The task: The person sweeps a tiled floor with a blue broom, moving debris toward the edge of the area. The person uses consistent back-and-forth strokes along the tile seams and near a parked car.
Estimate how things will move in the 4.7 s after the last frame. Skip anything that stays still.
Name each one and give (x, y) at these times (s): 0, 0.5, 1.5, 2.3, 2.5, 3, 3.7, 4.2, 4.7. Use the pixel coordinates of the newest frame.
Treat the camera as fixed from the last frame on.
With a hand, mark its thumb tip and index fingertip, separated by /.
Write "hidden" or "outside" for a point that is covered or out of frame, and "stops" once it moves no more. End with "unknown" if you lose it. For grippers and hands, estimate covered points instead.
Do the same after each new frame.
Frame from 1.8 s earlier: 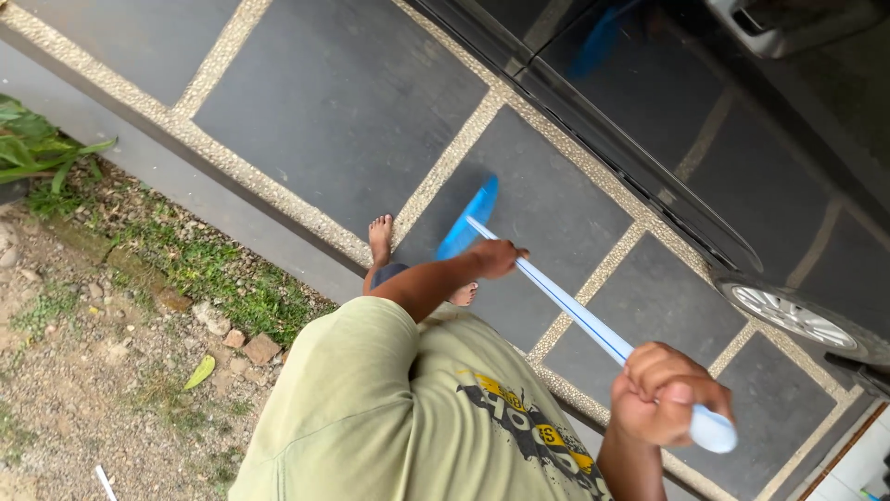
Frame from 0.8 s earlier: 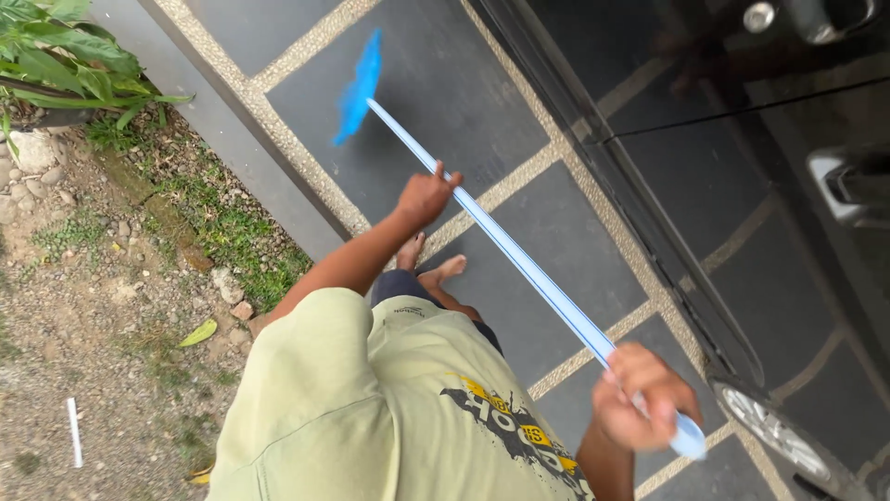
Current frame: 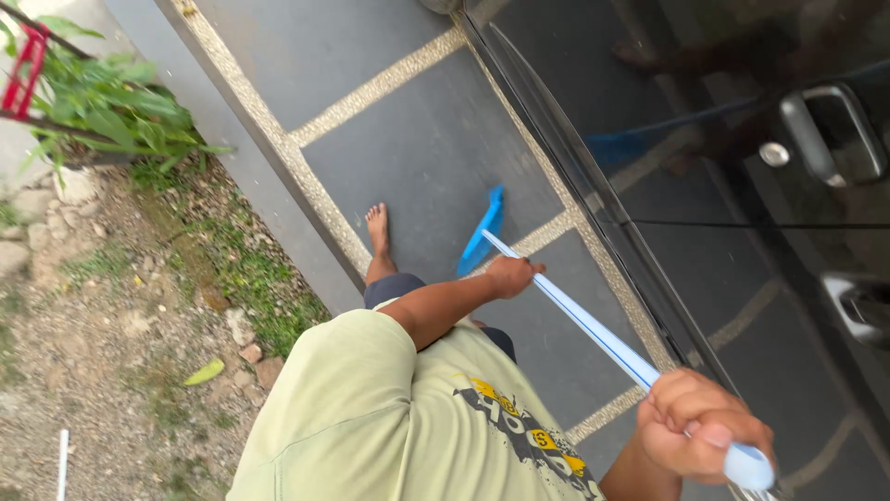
blue broom with light blue handle: (542, 283) (392, 114) (388, 57) (327, 47) (288, 21) outside (405, 82) (377, 62) (325, 37)
left hand: (528, 279)/(539, 270) (385, 132)/(395, 126) (393, 102)/(409, 91) (341, 83)/(351, 76) (302, 51)/(307, 44) (340, 44)/(351, 32) (424, 142)/(441, 137) (391, 115)/(406, 110) (334, 71)/(344, 70)
right hand: (715, 414)/(701, 419) (519, 173)/(511, 184) (513, 125)/(538, 129) (404, 44)/(399, 59) (368, 35)/(365, 49) (420, 44)/(454, 40) outside (456, 2)/(459, 48) (393, 46)/(394, 69)

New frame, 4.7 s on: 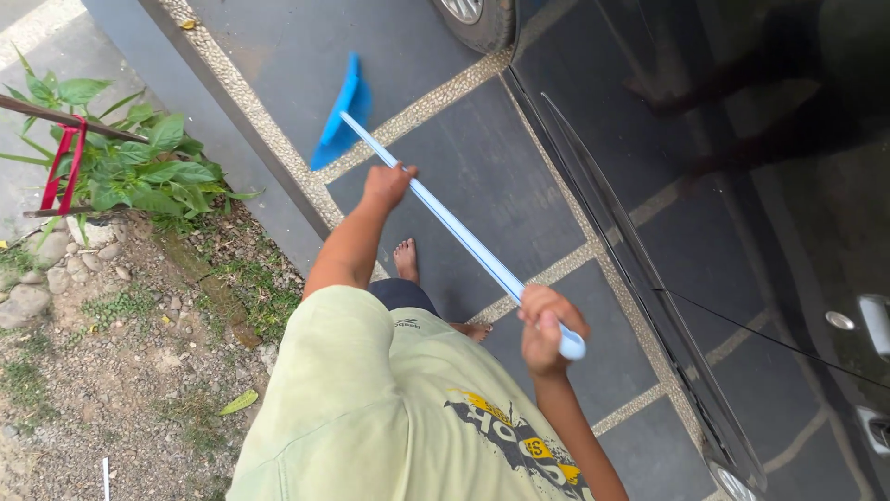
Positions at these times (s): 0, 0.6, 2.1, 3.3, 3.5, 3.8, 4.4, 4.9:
blue broom with light blue handle: (423, 195) (471, 249) (603, 440) (541, 391) (510, 359) (543, 399) outside outside
left hand: (403, 177)/(411, 174) (441, 220)/(455, 210) (540, 360)/(556, 354) (500, 331)/(511, 326) (473, 299)/(475, 296) (497, 328)/(508, 322) outside (584, 455)/(592, 452)
right hand: (549, 313)/(543, 324) (696, 485)/(684, 483) outside outside outside outside outside outside

